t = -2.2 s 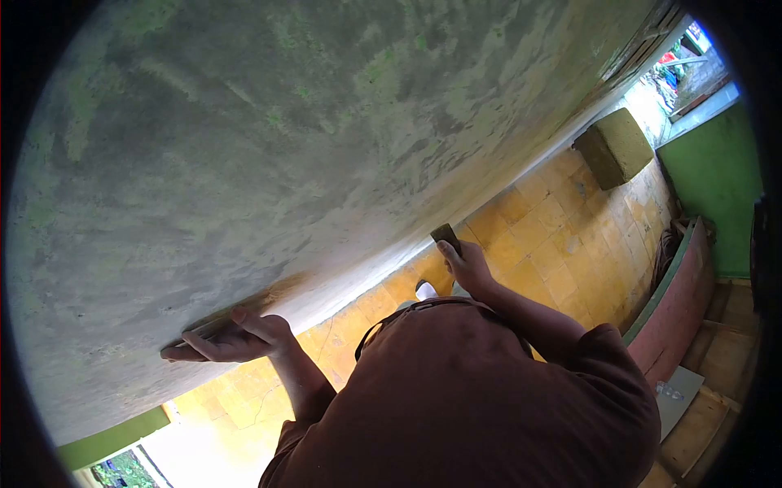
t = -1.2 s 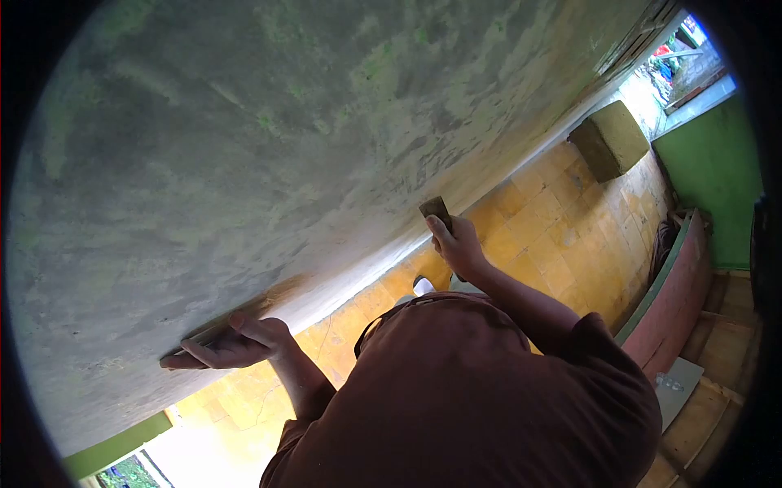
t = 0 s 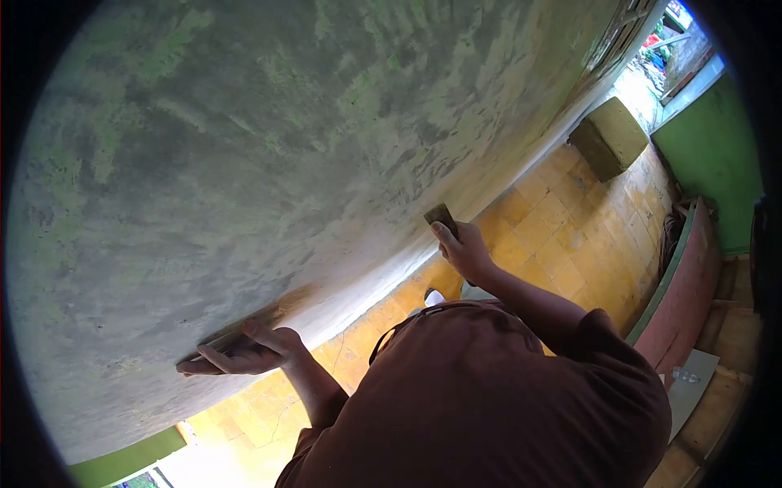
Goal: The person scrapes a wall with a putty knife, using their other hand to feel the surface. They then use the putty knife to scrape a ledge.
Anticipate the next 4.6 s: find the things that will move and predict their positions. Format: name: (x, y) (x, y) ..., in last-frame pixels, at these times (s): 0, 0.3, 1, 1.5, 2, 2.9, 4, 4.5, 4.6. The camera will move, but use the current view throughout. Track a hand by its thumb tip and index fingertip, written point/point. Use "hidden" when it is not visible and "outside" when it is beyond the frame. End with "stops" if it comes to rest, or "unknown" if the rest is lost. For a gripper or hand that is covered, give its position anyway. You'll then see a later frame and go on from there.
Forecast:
putty knife with green handle: (448, 232) (444, 234) (457, 254) (443, 230) (448, 236) (435, 284) (517, 261) (474, 269) (488, 281)
left hand: (245, 326)/(195, 345) (244, 325)/(194, 346) (244, 325)/(194, 346) (244, 326)/(196, 345) (243, 325)/(196, 343) (417, 308)/(375, 271) (380, 300)/(382, 287) (297, 340)/(308, 313) (295, 341)/(307, 314)
right hand: (434, 226)/(443, 248) (428, 229)/(441, 249) (438, 243)/(451, 260) (423, 228)/(437, 242) (432, 230)/(441, 250) (426, 294)/(431, 283) (503, 286)/(502, 262) (459, 309)/(460, 270) (469, 311)/(475, 284)

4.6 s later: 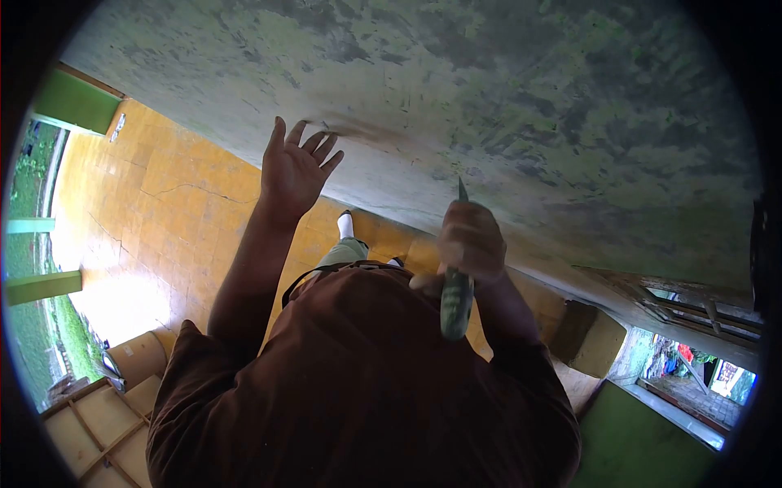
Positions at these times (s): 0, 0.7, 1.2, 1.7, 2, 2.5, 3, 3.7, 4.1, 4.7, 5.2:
putty knife with green handle: (459, 262) (458, 243) (458, 241) (449, 242) (454, 231) (452, 254) (449, 269) (451, 259) (448, 239) (447, 239) (456, 238)
right hand: (418, 262)/(449, 251) (421, 234)/(451, 238) (427, 253)/(446, 245) (413, 251)/(440, 250) (412, 242)/(443, 236) (419, 242)/(450, 249) (406, 275)/(444, 268) (410, 250)/(450, 251) (414, 234)/(446, 235) (410, 245)/(445, 238) (410, 252)/(453, 249)

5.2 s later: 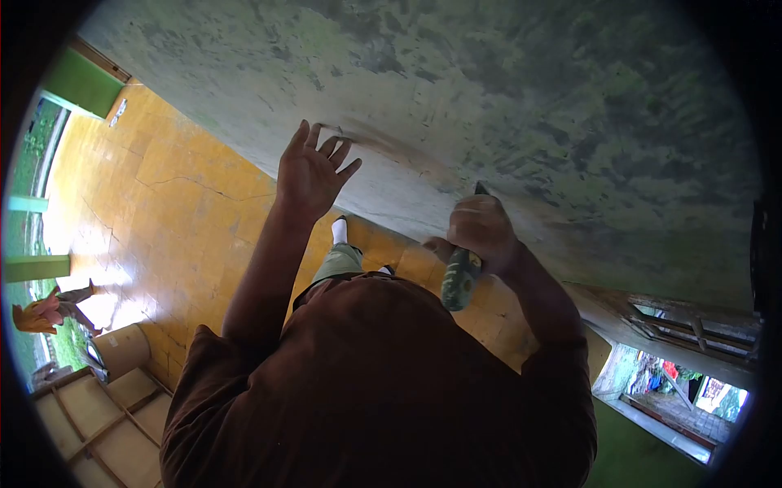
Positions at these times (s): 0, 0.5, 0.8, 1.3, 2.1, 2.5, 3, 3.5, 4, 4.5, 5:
putty knife with green handle: (467, 250) (458, 247) (462, 252) (466, 261) (467, 275) (471, 231) (461, 248) (461, 249) (461, 236) (485, 262) (470, 270)
right hand: (422, 261)/(464, 260) (421, 244)/(460, 245) (420, 249)/(461, 248) (434, 259)/(451, 257) (423, 261)/(461, 268) (429, 232)/(460, 240) (422, 244)/(459, 245) (425, 245)/(463, 247) (422, 236)/(456, 235) (527, 284)/(507, 256) (463, 271)/(453, 265)

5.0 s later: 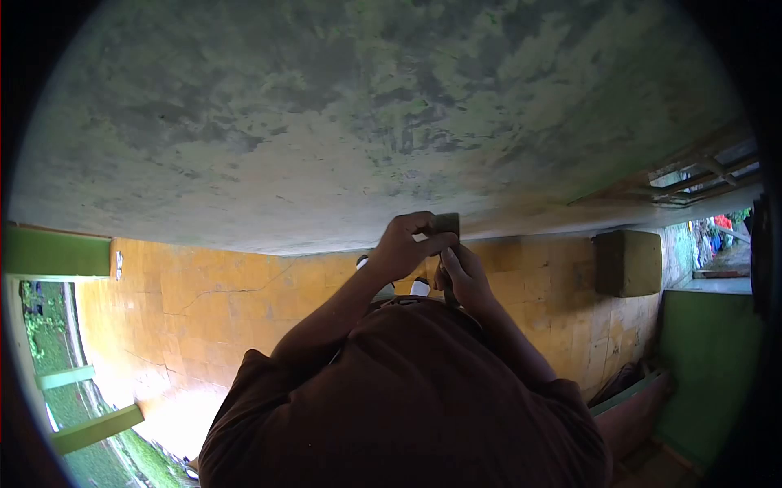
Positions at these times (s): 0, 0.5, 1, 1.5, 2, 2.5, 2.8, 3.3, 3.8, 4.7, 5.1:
putty knife with green handle: (447, 250) (429, 232) (414, 230) (410, 215) (414, 237) (416, 228) (421, 238) (418, 208) (418, 223) (420, 237) (421, 233)
left hand: (447, 245)/(444, 239) (251, 209)/(237, 197) (232, 182)/(177, 177) (233, 183)/(176, 179) unknown
right hand: (441, 254)/(432, 254) (427, 212)/(417, 230) (413, 207)/(404, 234) (412, 195)/(402, 221) (416, 216)/(408, 244) (415, 204)/(410, 231) (417, 217)/(413, 243) (414, 191)/(411, 220) (412, 204)/(407, 231) (414, 216)/(410, 242) (418, 212)/(412, 237)

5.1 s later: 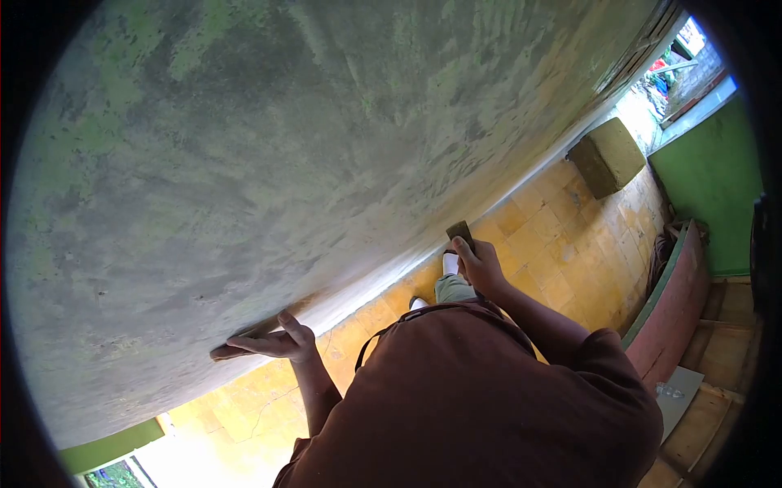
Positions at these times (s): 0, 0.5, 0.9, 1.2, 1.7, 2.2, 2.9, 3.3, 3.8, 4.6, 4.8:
putty knife with green handle: (467, 251) (461, 232) (463, 237) (474, 256) (459, 233) (458, 233) (460, 244) (460, 242) (452, 224) (456, 232) (469, 251)
right hand: (455, 235)/(461, 259) (446, 214)/(454, 242) (449, 228)/(458, 253) (457, 237)/(466, 263) (445, 221)/(454, 248) (444, 217)/(454, 249) (442, 221)/(451, 250) (442, 222)/(451, 251) (438, 211)/(447, 239) (438, 214)/(447, 243) (451, 234)/(462, 261)

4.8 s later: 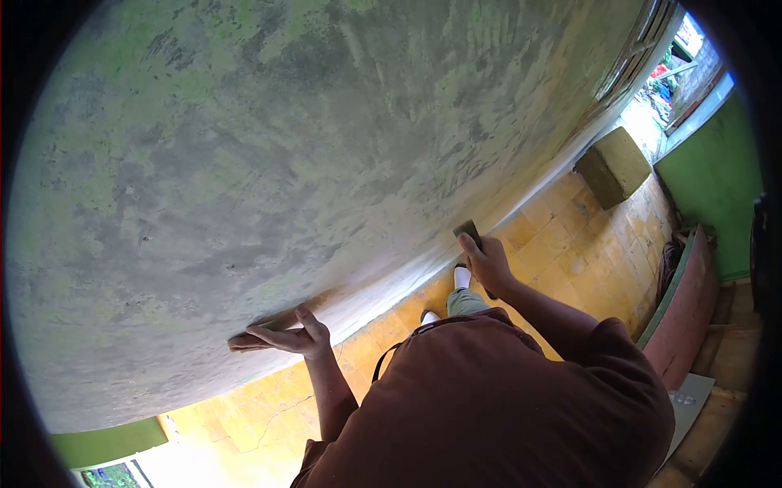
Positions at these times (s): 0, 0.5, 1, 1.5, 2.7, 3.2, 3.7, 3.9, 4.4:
putty knife with green handle: (478, 253) (482, 260) (474, 237) (473, 233) (490, 248) (483, 230) (489, 239) (491, 242) (484, 230)
right hand: (461, 236)/(471, 263) (464, 242)/(474, 267) (458, 212)/(467, 244) (459, 213)/(468, 241) (477, 228)/(479, 240) (467, 214)/(471, 226) (470, 223)/(474, 235) (473, 226)/(479, 235) (466, 215)/(471, 225)

